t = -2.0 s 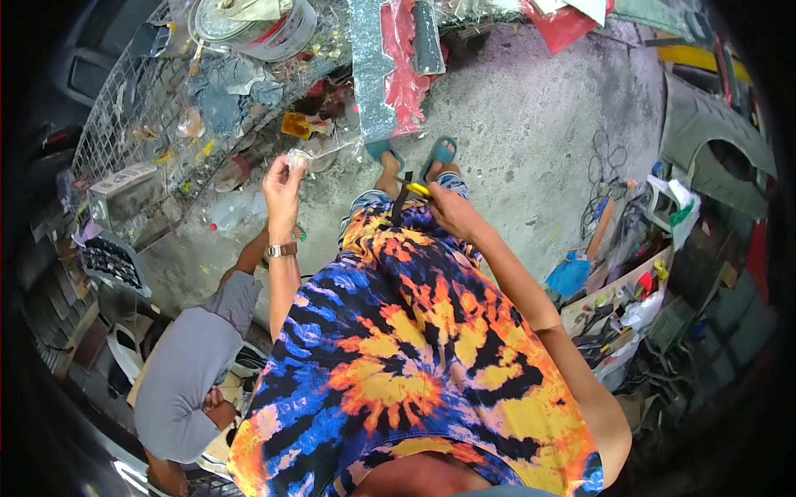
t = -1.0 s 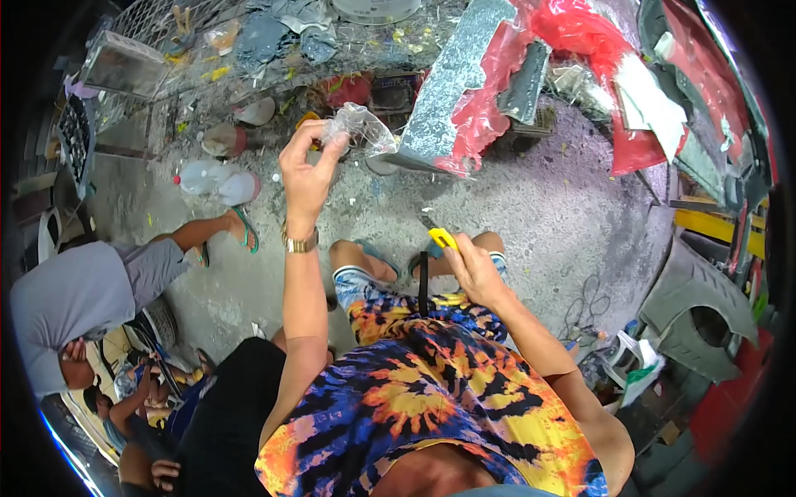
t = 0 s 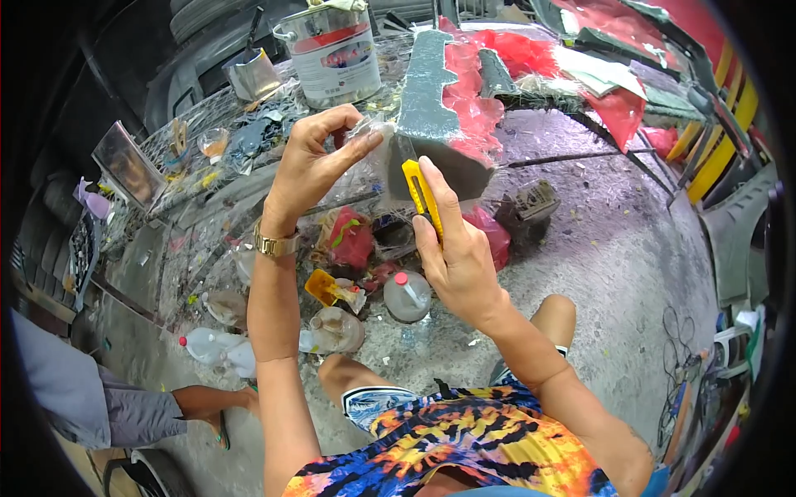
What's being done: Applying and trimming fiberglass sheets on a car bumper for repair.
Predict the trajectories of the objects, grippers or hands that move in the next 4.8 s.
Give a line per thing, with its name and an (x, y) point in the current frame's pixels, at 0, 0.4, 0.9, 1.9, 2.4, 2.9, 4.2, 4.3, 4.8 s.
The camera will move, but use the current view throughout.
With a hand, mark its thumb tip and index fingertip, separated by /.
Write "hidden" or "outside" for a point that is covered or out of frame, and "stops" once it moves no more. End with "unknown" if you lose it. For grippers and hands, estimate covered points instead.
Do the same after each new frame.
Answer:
yellow utility knife: (420, 194) (412, 194) (419, 201) (421, 216) (437, 225) (454, 254) (469, 208) (448, 191) (427, 194)
clump of fiberglass trimmings: (371, 130) (375, 127) (377, 128) (372, 144) (359, 149) (373, 220) (411, 213) (412, 204) (410, 204)
left hand: (374, 141)/(367, 139) (378, 139)/(371, 139) (387, 139)/(373, 135) (380, 153)/(368, 155) (361, 156)/(356, 155) (375, 232)/(365, 228) (419, 225)/(410, 216) (424, 218)/(418, 207) (422, 212)/(413, 208)
right hand: (420, 225)/(431, 163) (412, 223)/(424, 170) (420, 223)/(434, 171) (425, 241)/(430, 191) (443, 252)/(442, 201) (463, 277)/(448, 234) (501, 238)/(467, 196) (501, 219)/(453, 185) (491, 209)/(439, 188)

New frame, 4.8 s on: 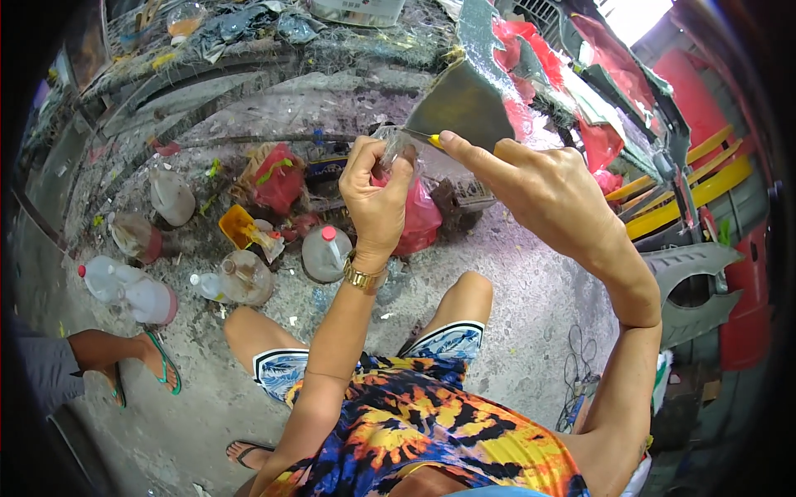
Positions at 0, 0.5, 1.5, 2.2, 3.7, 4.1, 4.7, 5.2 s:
yellow utility knife: (437, 140) (439, 147) (470, 159) (498, 172) (461, 252) (479, 280) (454, 268) (457, 240)
clump of fiberglass trimmings: (394, 147) (391, 149) (392, 161) (404, 179) hidden (549, 98) hidden hidden
left hand: (405, 161)/(397, 153) (407, 151)/(397, 149) (408, 168)/(397, 160) (410, 188)/(401, 178) (617, 45)/(621, 44) (542, 78)/(533, 71) (573, 46)/(547, 26) (405, 338)/(353, 177)
right hand: (501, 183)/(458, 139) (499, 190)/(457, 148) (511, 190)/(476, 149) (531, 198)/(489, 163) (476, 269)/(466, 250) (488, 292)/(480, 270) (461, 285)/(456, 257) (449, 248)/(448, 242)

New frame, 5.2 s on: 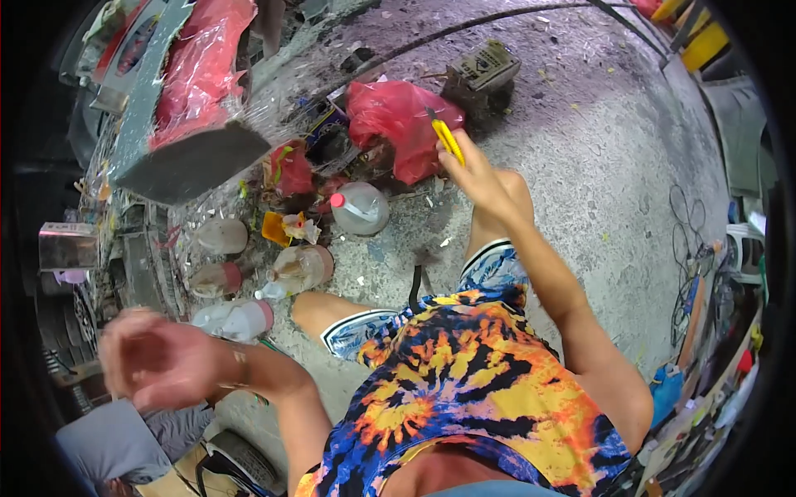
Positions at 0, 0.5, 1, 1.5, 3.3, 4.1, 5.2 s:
yellow utility knife: (448, 140) (408, 150) (501, 171) (427, 129) (476, 116) (493, 116) outside
red plastic bag: (400, 124) (402, 118) (427, 144) (402, 119) (457, 127) (463, 168) (460, 169)
left hand: (132, 392)/(125, 319) (373, 263)/(376, 255) (394, 185)/(393, 181) (456, 158)/(451, 149) (460, 135)/(456, 136) (404, 173)/(413, 159) (411, 138)/(413, 132)
right hand: (439, 155)/(440, 147) (414, 149)/(411, 142) (519, 183)/(519, 182) (426, 142)/(436, 130) (463, 121)/(467, 121) (490, 131)/(481, 131) outside

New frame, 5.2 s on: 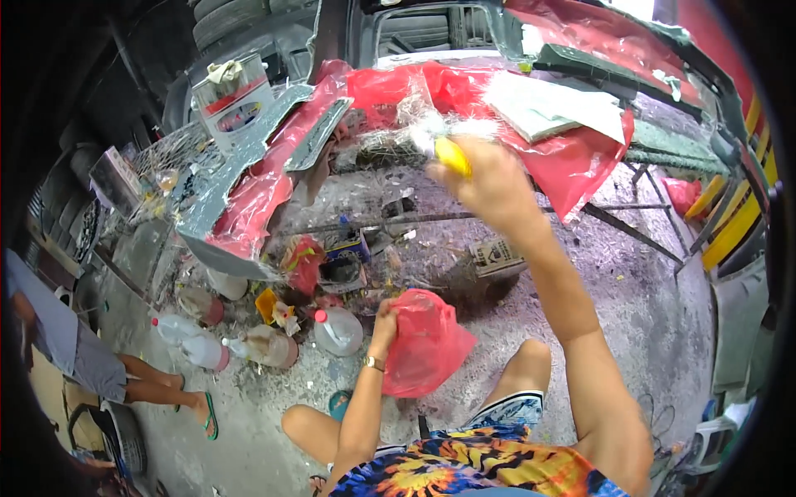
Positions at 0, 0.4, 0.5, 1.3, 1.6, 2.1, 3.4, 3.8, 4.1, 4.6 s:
yellow utility knife: (453, 157) (407, 99) (419, 85) (448, 312) (460, 317) (425, 266) (581, 331) hidden (672, 438) (727, 408)
clump of fiberglass trimmings: (422, 122) (398, 126) (409, 122) (412, 333) (419, 346) hidden (433, 301) hidden hidden hidden
red plastic bag: (424, 343) (426, 331) (427, 331) (418, 330) (418, 342) (427, 318) (437, 315) stops
left hand: (395, 303)/(399, 299) (399, 307)/(386, 285) (394, 306)/(386, 284) (376, 289)/(385, 289) (365, 307)/(376, 305) (404, 319)/(402, 296) (442, 375)/(442, 351) (489, 391)/(484, 369) (669, 287)/(657, 274) (756, 229)/(753, 224)
right hand: (437, 177)/(449, 151) (412, 120)/(418, 100) (417, 105)/(418, 91) (442, 320)/(439, 300) (443, 318)/(445, 313) (431, 285)/(423, 273) (577, 326)/(578, 336) unknown

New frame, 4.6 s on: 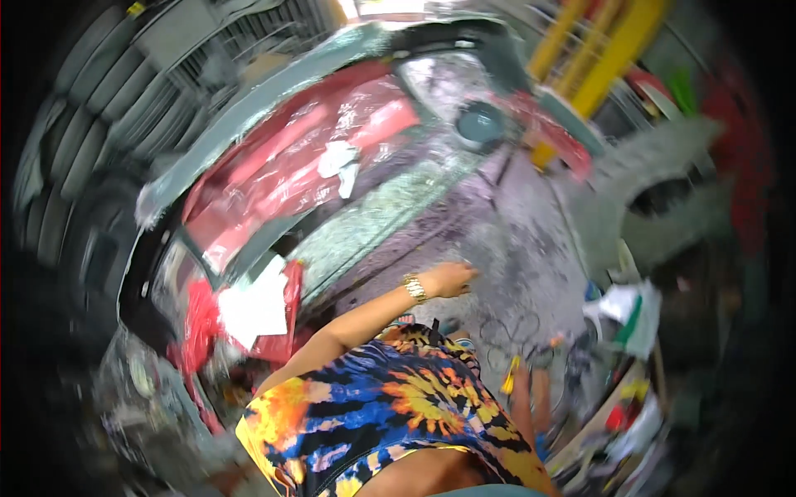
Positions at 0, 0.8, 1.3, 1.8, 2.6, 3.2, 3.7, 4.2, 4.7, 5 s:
yellow utility knife: (511, 375) (405, 166) (201, 127) (158, 165) (163, 119) (222, 110) (178, 137) (256, 210) (304, 249) (312, 253)
left hand: (471, 288)/(476, 271) (312, 241)/(310, 235) (191, 218)/(173, 206) (191, 219)/(170, 208) (229, 218)/(217, 208) (210, 194)/(195, 183) (231, 203)/(218, 198) (247, 228)/(252, 223) (296, 283)/(306, 284) (309, 332)/(320, 331)
right hand: (514, 361)/(513, 360) (410, 172)/(396, 169) (225, 128)/(210, 128) (181, 165)/(167, 171) (174, 124)/(163, 124) (235, 113)/(228, 105) (202, 141)/(188, 140) (268, 222)/(263, 217) (319, 249)/(305, 243) (323, 250)/(309, 247)

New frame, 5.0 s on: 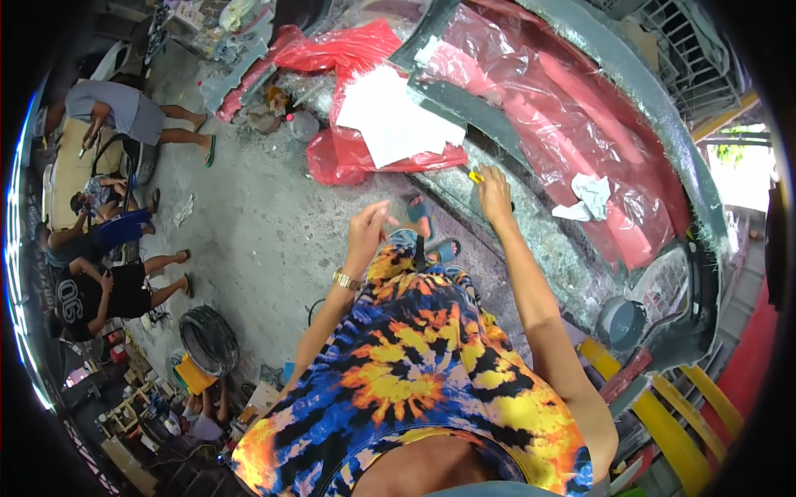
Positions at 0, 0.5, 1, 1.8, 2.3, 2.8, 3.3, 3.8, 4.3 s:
white fiberglass sheet: (393, 119) (387, 116) (422, 141) (421, 158) (389, 115) (324, 94) (324, 94) (390, 128) (396, 126)
white fiberglass sheet: (442, 133) (442, 133) (382, 108) (361, 94) (264, 100) (310, 115) (260, 101) (243, 115) (282, 103)
left hand: (386, 207)/(391, 218) (363, 199)/(365, 209) (346, 136)/(352, 141) (321, 96)/(328, 92) (229, 128)/(235, 117) (270, 137)/(261, 130) (249, 128)/(275, 117) (208, 120)/(227, 126) (261, 92)/(276, 101)
right hand: (480, 180)/(480, 163) (416, 136)/(433, 115) (462, 194)/(470, 185) (481, 217)/(481, 204) (422, 173)/(427, 148) (341, 116)/(343, 109) (271, 155)/(270, 116) (450, 157)/(451, 143) (443, 164)/(456, 143)

